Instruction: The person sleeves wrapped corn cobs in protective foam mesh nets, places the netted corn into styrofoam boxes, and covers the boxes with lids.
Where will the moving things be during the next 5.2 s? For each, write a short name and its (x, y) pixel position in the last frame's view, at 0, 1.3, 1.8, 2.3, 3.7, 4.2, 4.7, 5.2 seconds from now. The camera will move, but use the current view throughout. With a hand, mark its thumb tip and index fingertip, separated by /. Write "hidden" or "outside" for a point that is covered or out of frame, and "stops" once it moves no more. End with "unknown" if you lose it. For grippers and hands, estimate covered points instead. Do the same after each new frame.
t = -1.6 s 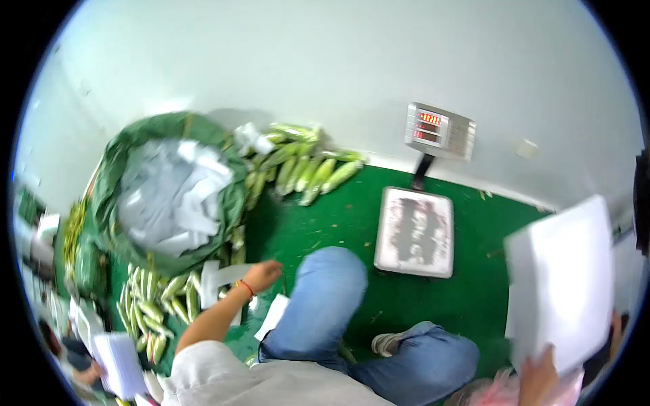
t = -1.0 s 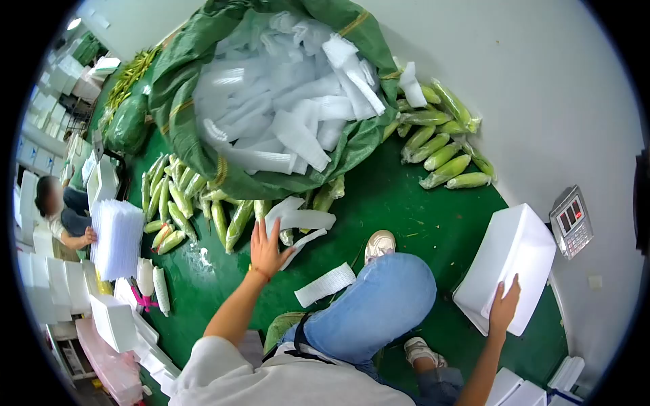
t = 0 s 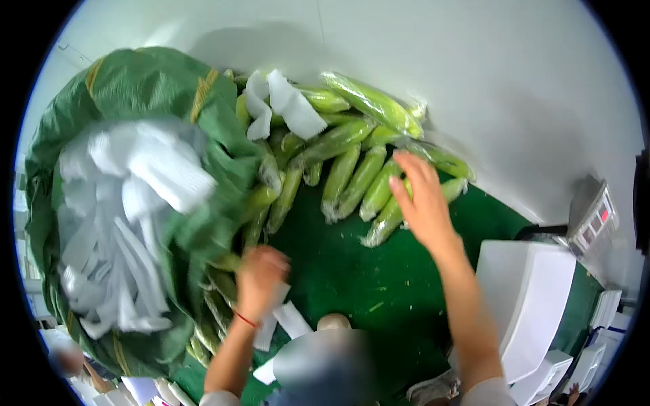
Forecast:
wrapped corn cob: hidden hidden (346, 321) (346, 321) (346, 321) (346, 321) (335, 318) (358, 363)
wrapped corn cob: (387, 218) (387, 218) (391, 275) (402, 304) stops
wrapped corn cob: (449, 191) (449, 191) (433, 265) (421, 282) stops
wrapped corn cob: (439, 159) (437, 164) (377, 208) (306, 296) (324, 286) stops
wrapped corn cob: (379, 189) (379, 189) (362, 230) (344, 251) stops
wrapped corn cob: (373, 104) (373, 104) (379, 155) (386, 186) stops
wrapped corn cob: (323, 100) (329, 101) (304, 139) (284, 254) (279, 278) stops
white foam net sleeve: hidden hidden hidden hidden (188, 242) (377, 390) (363, 343) (360, 357)
white foam net sleeve: (295, 106) (308, 162) (317, 206) (273, 341) hidden hidden hidden hidden
left hand: (280, 257)/(278, 253) (335, 108)/(329, 91) (318, 159)/(325, 143) (286, 296)/(295, 282) (205, 249)/(213, 225) (387, 361)/(383, 359) (342, 341)/(336, 326) (351, 341)/(354, 330)
right hand: (392, 182)/(400, 157) (436, 150)/(449, 145) (377, 225)/(392, 207) (321, 309)/(330, 280) outside (386, 368)/(378, 364) (383, 335)/(386, 319) (377, 341)/(374, 340)

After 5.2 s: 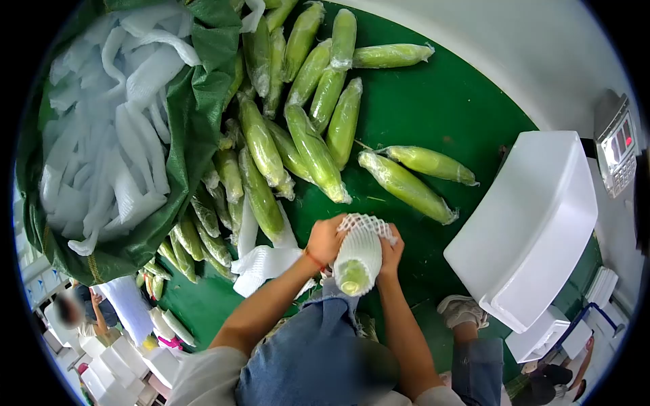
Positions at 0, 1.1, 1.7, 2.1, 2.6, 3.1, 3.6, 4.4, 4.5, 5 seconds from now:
wrapped corn cob: (406, 188) (406, 188) (406, 188) (435, 203) (408, 230) (405, 282) (547, 252) hidden hidden hidden
white foam net sleeve: (266, 263) (332, 255) (410, 259) (399, 235) (410, 222) (406, 278) (561, 251) hidden hidden hidden
white foam net sleeve: hidden hidden hidden hidden hidden hidden (159, 20) (372, 335) (374, 324) (362, 290)
left hand: (349, 232)/(353, 219) (381, 200)/(382, 188) (395, 225)/(407, 208) (386, 207)/(394, 201) (412, 198)/(415, 195) (412, 209)/(420, 205) (176, 43)/(197, 25) (397, 270)/(402, 251) (393, 280)/(400, 256) (346, 252)/(346, 251)
right hand: (379, 232)/(376, 231) (530, 281)/(529, 235) (400, 238)/(390, 228) (422, 224)/(427, 205) (445, 217)/(431, 213) (439, 225)/(422, 207) (564, 239)/(561, 235) (406, 266)/(392, 272) (413, 263)/(396, 267) (372, 236)/(374, 232)

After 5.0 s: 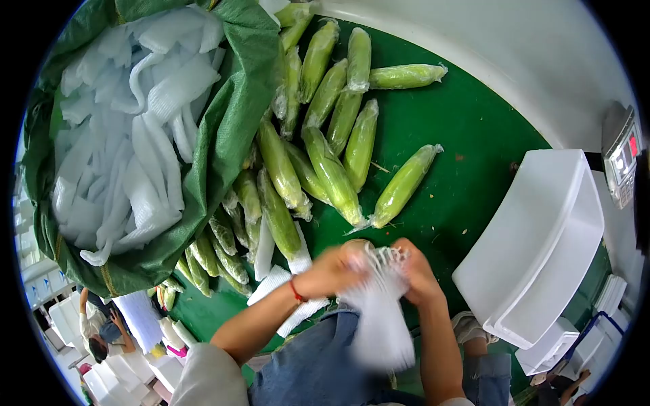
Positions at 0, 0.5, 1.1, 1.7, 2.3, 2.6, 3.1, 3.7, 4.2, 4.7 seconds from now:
wrapped corn cob: (333, 178) (361, 257) (449, 336) (550, 270) hidden hidden hidden hidden hidden (599, 290)
wrapped corn cob: (361, 145) (361, 145) (361, 145) (361, 145) (361, 145) (361, 145) (361, 145) (380, 221) (381, 247) (423, 363)
white foam net sleeve: (379, 310) (358, 277) (442, 348) (547, 269) hidden hidden hidden hidden hidden (599, 290)
white foam net sleeve: (300, 254) (300, 254) (319, 260) (342, 267) (391, 260) (411, 316) (404, 283) (375, 272) (380, 244) (419, 361)
left hand: (364, 274)/(364, 272) (344, 246)/(352, 239) (354, 247)/(368, 233) (325, 247)/(329, 242) (374, 262)/(378, 253) (436, 306)/(438, 272) (392, 264)/(398, 251) (354, 221)/(369, 208) (366, 202)/(378, 205) (415, 342)/(457, 304)
right hand: (389, 258)/(391, 254) (382, 250)/(374, 251) (464, 348)/(427, 313) (559, 261)/(580, 245) (610, 261)/(620, 250) (410, 307)/(423, 273) (410, 233)/(400, 228) (397, 220)/(387, 214) (390, 203)/(384, 204) (459, 363)/(464, 329)

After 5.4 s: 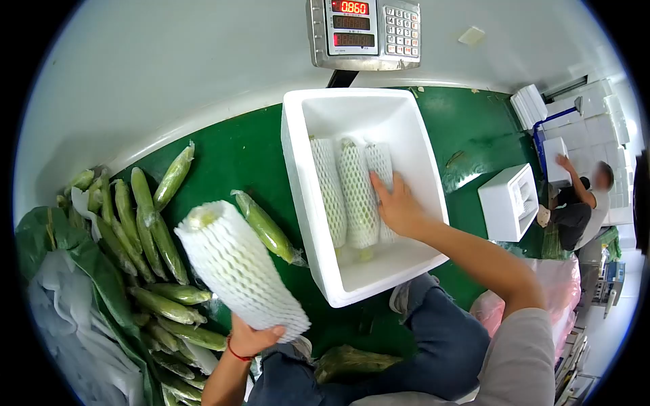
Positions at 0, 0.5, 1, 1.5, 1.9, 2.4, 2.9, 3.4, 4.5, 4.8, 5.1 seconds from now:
wrapped corn cob: (381, 191) (387, 171) (387, 171) (387, 171) hidden hidden hidden hidden hidden hidden hidden
wrapped corn cob: (327, 193) (340, 188) (350, 221) (350, 221) hidden hidden hidden hidden hidden hidden hidden
wrapped corn cob: (242, 269) (328, 268) (389, 160) (368, 136) (327, 159) hidden hidden hidden hidden hidden hidden
wrapped corn cob: (166, 306) (166, 306) (166, 306) (166, 306) (166, 306) (166, 306) (166, 306) (181, 291) (200, 260) stops
wrapped corn cob: hidden hidden hidden hidden (195, 333) (195, 333) (178, 324) hidden (163, 275) stops
white foam net sleeve: (381, 191) (387, 168) (387, 168) (387, 168) hidden hidden hidden hidden hidden hidden hidden
white foam net sleeve: (327, 193) (340, 188) (349, 219) (349, 219) hidden hidden hidden hidden hidden hidden hidden
white foam net sleeve: (244, 272) (329, 269) (390, 159) (370, 136) (327, 159) hidden hidden hidden hidden hidden hidden
white foam net sleeve: (203, 358) (203, 358) (203, 358) (203, 358) (203, 358) (203, 358) (205, 364) (212, 331) (261, 336) (263, 326) (279, 316)
left hand: (282, 328)/(265, 287) (357, 328)/(340, 269) (340, 209)/(371, 142) (344, 148)/(372, 143) (154, 358)/(149, 352) (73, 307)/(67, 304) (195, 365)/(192, 362) (204, 327)/(197, 325) (222, 301)/(219, 303) (240, 310)/(239, 306) (253, 320)/(258, 304)
right hand: (381, 202)/(374, 177) (312, 156)/(318, 146) (397, 210)/(399, 181) (389, 294)/(382, 260) (380, 352)/(365, 354) (258, 357)/(246, 354) (206, 349)/(195, 345) (201, 314)/(190, 297) (244, 296)/(244, 297) (247, 289)/(251, 294) (253, 275)/(248, 284)

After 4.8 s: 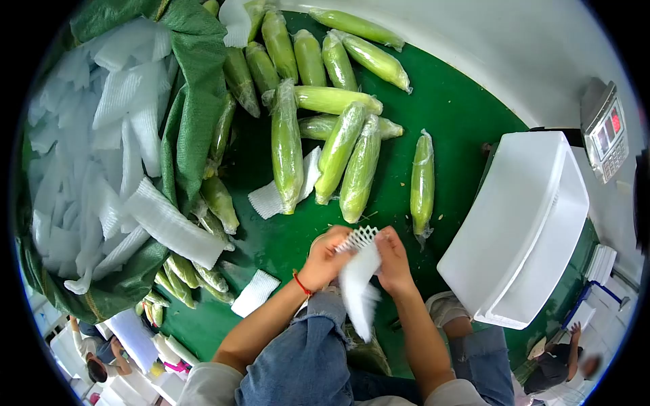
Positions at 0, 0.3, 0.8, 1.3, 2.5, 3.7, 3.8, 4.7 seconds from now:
wrapped corn cob: (360, 171) (360, 171) (360, 226) (380, 278) hidden hidden hidden (548, 247)
wrapped corn cob: (286, 147) (286, 147) (286, 147) (286, 147) (286, 147) (286, 230) (300, 254) (386, 293)
white foam net sleeve: (360, 279) (386, 281) (358, 297) (377, 272) hidden hidden hidden (548, 247)
white foam net sleeve: (280, 190) (280, 190) (280, 190) (280, 190) (348, 295) (293, 280) (304, 294) (384, 302)
left hand: (353, 249)/(357, 244) (367, 271)/(378, 256) (334, 245)/(343, 216) (354, 243)/(362, 223) (346, 253)/(339, 247) (263, 243)/(273, 218) (275, 255)/(290, 238) (320, 265)/(316, 216)
right hand: (378, 233)/(377, 241) (393, 224)/(380, 228) (372, 247)/(370, 219) (374, 231)/(377, 213) (354, 264)/(352, 243) (305, 253)/(298, 215) (320, 266)/(314, 241) (415, 304)/(397, 257)

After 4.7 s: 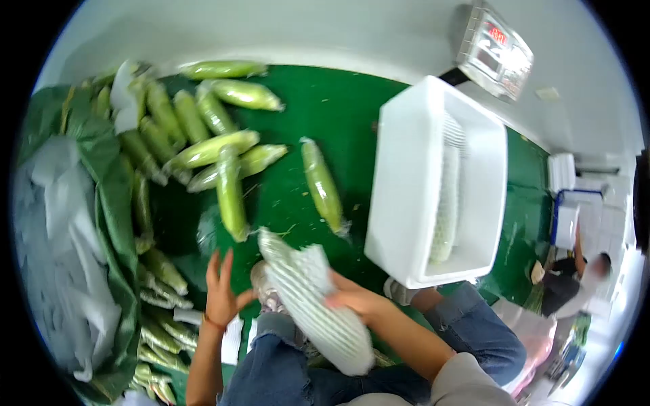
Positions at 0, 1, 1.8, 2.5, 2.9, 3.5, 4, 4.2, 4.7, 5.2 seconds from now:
wrapped corn cob: (313, 299) (448, 209) stops
wrapped corn cob: (211, 150) (211, 150) (211, 150) (224, 208) (240, 260) (258, 181) stops
wrapped corn cob: (165, 271) (165, 271) (165, 271) (165, 271) (165, 271) (165, 271) (188, 238) (212, 259) (237, 295) (567, 318)
white foam net sleeve: (320, 307) (448, 208) stops
white foam net sleeve: (189, 317) (311, 287) (268, 183) (292, 298) (295, 342) (215, 317) (238, 244) (234, 295) (239, 291) (557, 311)
left hand: (256, 293)/(231, 254) (276, 236)/(270, 233) (249, 185)/(235, 166) (256, 270)/(271, 265) (227, 311)/(225, 303) (220, 288)/(206, 271) (219, 247)/(200, 230) (213, 282)/(209, 262) (210, 250)/(233, 238) (419, 258)/(445, 231)
right hand: (328, 301)/(306, 265) (285, 239)/(278, 227) (273, 160)/(275, 144) (288, 271)/(288, 264) (245, 310)/(242, 298) (214, 294)/(199, 278) (230, 241)/(223, 228) (218, 268)/(222, 263) (244, 252)/(249, 229) (572, 292)/(544, 281)

